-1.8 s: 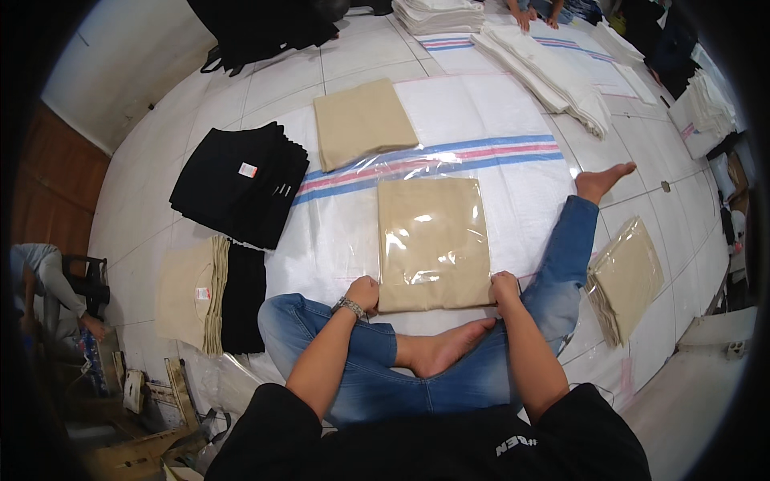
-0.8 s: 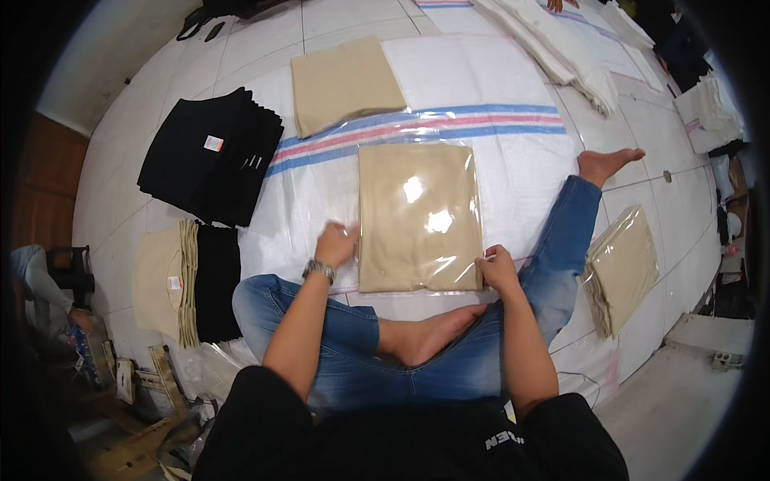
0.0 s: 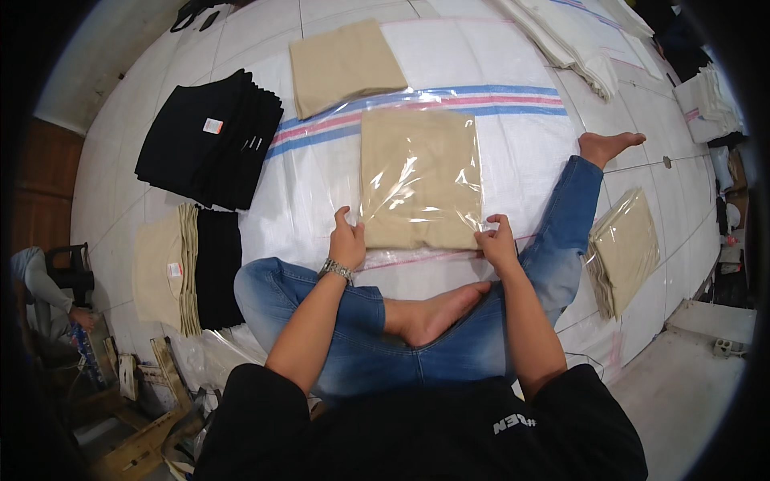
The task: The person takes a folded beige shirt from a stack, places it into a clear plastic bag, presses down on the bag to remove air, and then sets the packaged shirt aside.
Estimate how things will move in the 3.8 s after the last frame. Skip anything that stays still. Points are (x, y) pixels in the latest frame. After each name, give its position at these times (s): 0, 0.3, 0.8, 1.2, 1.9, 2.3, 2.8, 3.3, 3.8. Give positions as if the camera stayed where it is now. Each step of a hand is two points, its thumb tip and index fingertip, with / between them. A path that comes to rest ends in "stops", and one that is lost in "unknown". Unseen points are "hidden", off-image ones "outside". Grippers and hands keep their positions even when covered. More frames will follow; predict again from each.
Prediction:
folded beige shirt in clear plastic bag: (421, 180) (418, 175) (411, 182) (413, 173) (411, 168) (419, 168) (418, 168) (417, 169) (417, 174)
left hand: (360, 227)/(346, 210) (359, 223)/(338, 203) (411, 140)/(392, 115) (410, 227)/(404, 186) (355, 222)/(337, 205) (396, 276)/(384, 237) (401, 271)/(395, 232) (380, 254)/(367, 232) (364, 233)/(352, 222)
right hand: (476, 240)/(486, 225) (482, 233)/(495, 217) (418, 140)/(434, 116) (422, 224)/(428, 189) (478, 221)/(488, 212) (450, 263)/(462, 235) (439, 257)/(454, 221) (457, 249)/(472, 230) (478, 230)/(487, 228)

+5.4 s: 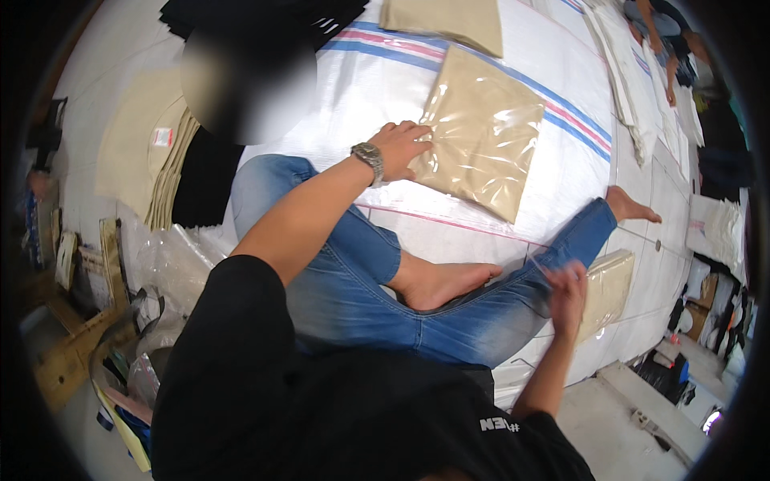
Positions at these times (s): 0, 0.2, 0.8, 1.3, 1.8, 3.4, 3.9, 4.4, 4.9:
folded beige shirt in clear plastic bag: (479, 135) (474, 133) (478, 134) (474, 135) (475, 139) (632, 311) (602, 292) stops
left hand: (410, 174)/(429, 145) (404, 170)/(415, 155) (391, 180)/(389, 176) (387, 175)/(380, 168) (388, 163)/(381, 155) (396, 164)/(402, 126) (395, 165)/(402, 129) (380, 41)/(378, 38) (384, 31)/(369, 33)
right hand: (560, 274)/(558, 271) (583, 386)/(592, 377) (471, 228)/(485, 215) (489, 222)/(489, 220) (510, 223)/(512, 220) (629, 334)/(632, 341) (589, 292)/(597, 300) (600, 211)/(607, 206) (489, 58)/(493, 64)

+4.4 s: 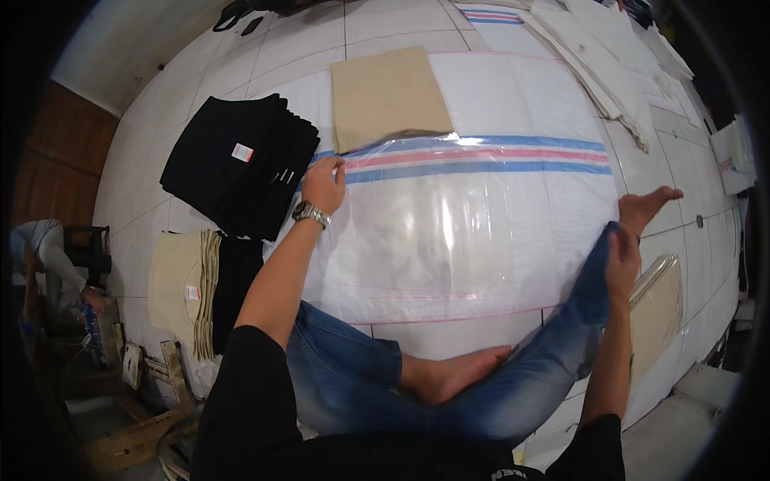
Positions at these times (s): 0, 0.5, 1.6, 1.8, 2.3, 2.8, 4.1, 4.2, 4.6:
folded beige shirt: (389, 97) (389, 100) (438, 224) (445, 246) (444, 244) (449, 243) (453, 242) (454, 241) (535, 264)
left hand: (341, 167)/(340, 164) (349, 147)/(338, 154) (382, 252)/(382, 248) (393, 257)/(374, 253) (384, 184)/(374, 186) (394, 183)/(384, 184) (412, 187)/(399, 187) (430, 200)/(418, 197) (462, 355)/(457, 316)
right hand: (610, 236)/(616, 226) (451, 131)/(458, 134) (513, 246)/(516, 234) (506, 257)/(513, 249) (479, 180)/(486, 174) (458, 244)/(463, 244) (489, 195)/(492, 191) (484, 210)/(486, 202) (572, 283)/(581, 255)

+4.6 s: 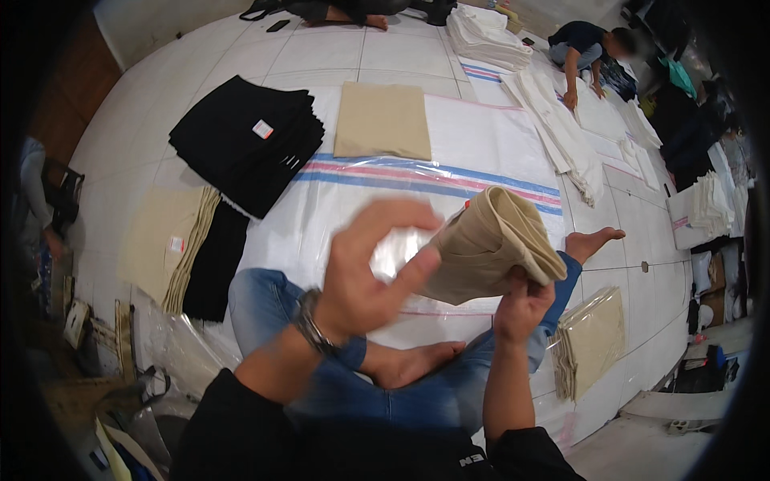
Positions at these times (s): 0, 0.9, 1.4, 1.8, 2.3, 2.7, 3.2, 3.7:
folded beige shirt: (491, 247) (480, 365) (435, 340) (419, 321) (428, 290) (431, 267) (457, 268) (459, 265)
clear plastic bag: (379, 198) (379, 198) (414, 238) (462, 232) (439, 230) (449, 232) (457, 233) (523, 222)
left hand: (444, 263)/(443, 230) (392, 262)/(393, 235) (399, 272)/(396, 267) (421, 252)/(417, 251) (387, 222)/(379, 223) (387, 225)/(385, 229) (436, 285)/(444, 261) (430, 277)/(432, 272)
right hand: (519, 268)/(527, 250) (492, 346)/(488, 326) (440, 334)/(444, 313) (422, 312)/(426, 291) (437, 287)/(432, 279) (442, 300)/(442, 290) (473, 310)/(483, 308) (432, 307)/(435, 303)

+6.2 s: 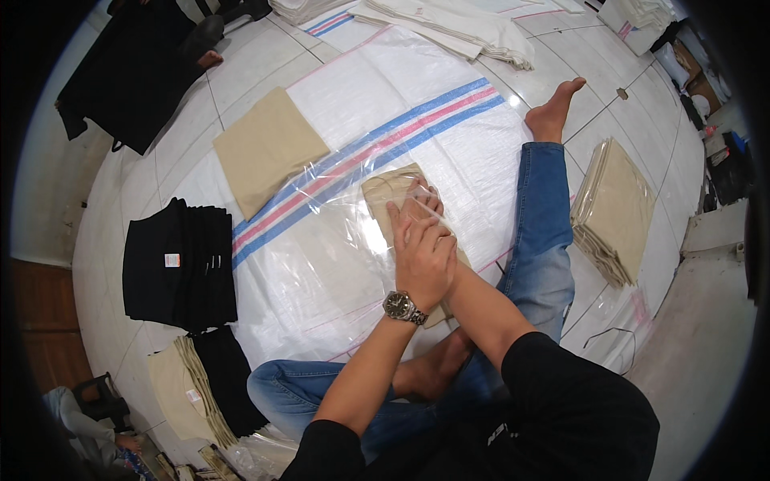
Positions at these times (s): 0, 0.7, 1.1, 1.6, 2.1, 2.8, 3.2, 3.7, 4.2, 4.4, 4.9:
folded beige shirt: hidden (424, 247) (424, 247) (421, 246) (380, 261) (371, 265) (371, 267) (369, 264) (376, 263) (381, 260) (393, 248)
clear plastic bag: (367, 222) (375, 228) (375, 235) (378, 230) (353, 237) (333, 235) (367, 232) (360, 229) (362, 233) (366, 224) (384, 226)
left hand: (451, 248)/(454, 241) (412, 273)/(414, 259) (391, 276)/(398, 265) (382, 266)/(386, 259) (355, 295)/(354, 290) (352, 297)/(348, 289) (313, 238)/(302, 246) (293, 223)/(292, 231) (326, 312)/(330, 316) (331, 306)/(335, 310) (346, 307)/(351, 310)

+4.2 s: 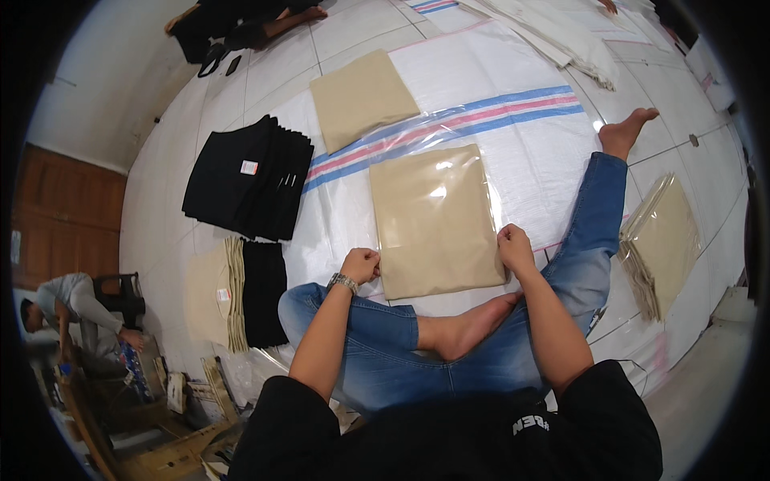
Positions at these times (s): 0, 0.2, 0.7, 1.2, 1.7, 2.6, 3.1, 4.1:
folded beige shirt: (436, 222) (441, 222) (454, 215) (448, 194) (448, 200) (448, 204) (451, 200) (446, 185)
clear plastic bag: (431, 192) (436, 186) (452, 193) (448, 194) (447, 193) (447, 198) (451, 200) (446, 185)
left hand: (376, 256)/(379, 262) (383, 251)/(385, 257) (396, 256)/(399, 261) (396, 261)/(399, 265) (389, 245)/(374, 236) (439, 251)/(423, 218) (403, 254)/(389, 242) (413, 254)/(411, 219)
right hand: (500, 235)/(498, 236) (507, 234)/(504, 236) (520, 239)/(517, 239) (518, 246)/(514, 248) (515, 236)/(525, 227) (471, 243)/(477, 211) (514, 243)/(522, 234) (422, 269)/(423, 267)

